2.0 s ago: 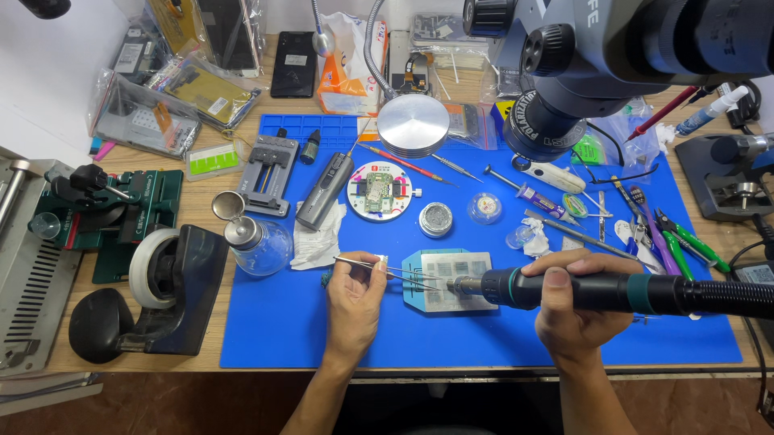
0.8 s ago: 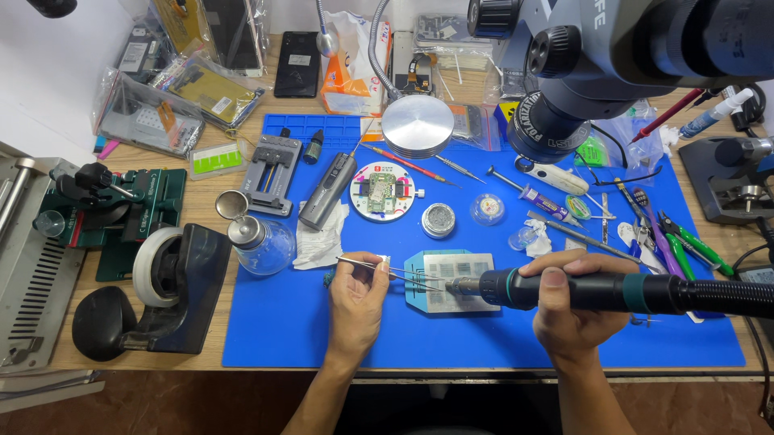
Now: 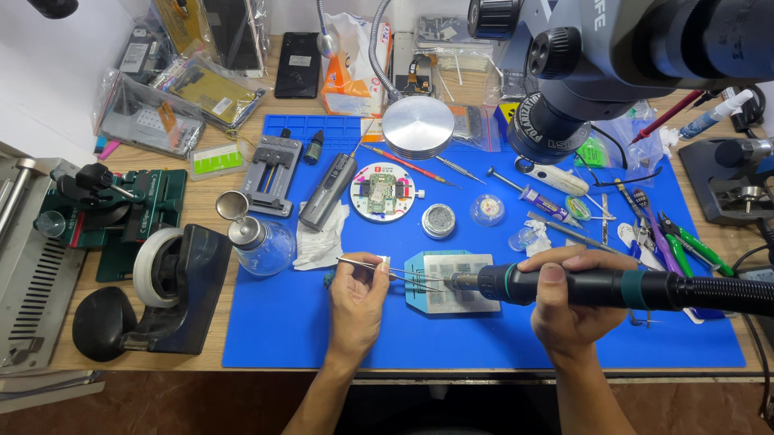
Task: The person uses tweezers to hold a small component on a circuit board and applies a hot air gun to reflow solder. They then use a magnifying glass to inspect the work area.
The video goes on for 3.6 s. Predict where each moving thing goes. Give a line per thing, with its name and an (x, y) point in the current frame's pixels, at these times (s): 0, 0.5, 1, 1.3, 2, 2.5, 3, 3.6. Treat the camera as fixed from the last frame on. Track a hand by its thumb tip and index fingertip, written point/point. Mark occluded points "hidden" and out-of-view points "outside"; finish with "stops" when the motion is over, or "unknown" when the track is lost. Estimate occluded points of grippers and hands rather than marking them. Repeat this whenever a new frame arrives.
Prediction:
black and teal hot air gun: (578, 286) (584, 289) (577, 293) (574, 289) (574, 288) (580, 290) (600, 290) (772, 319)
right hand: (550, 264)/(579, 262) (556, 267)/(583, 264) (551, 269)/(575, 269) (547, 266)/(572, 267) (546, 266)/(571, 265) (552, 267)/(580, 264) (576, 264)/(603, 264) outside

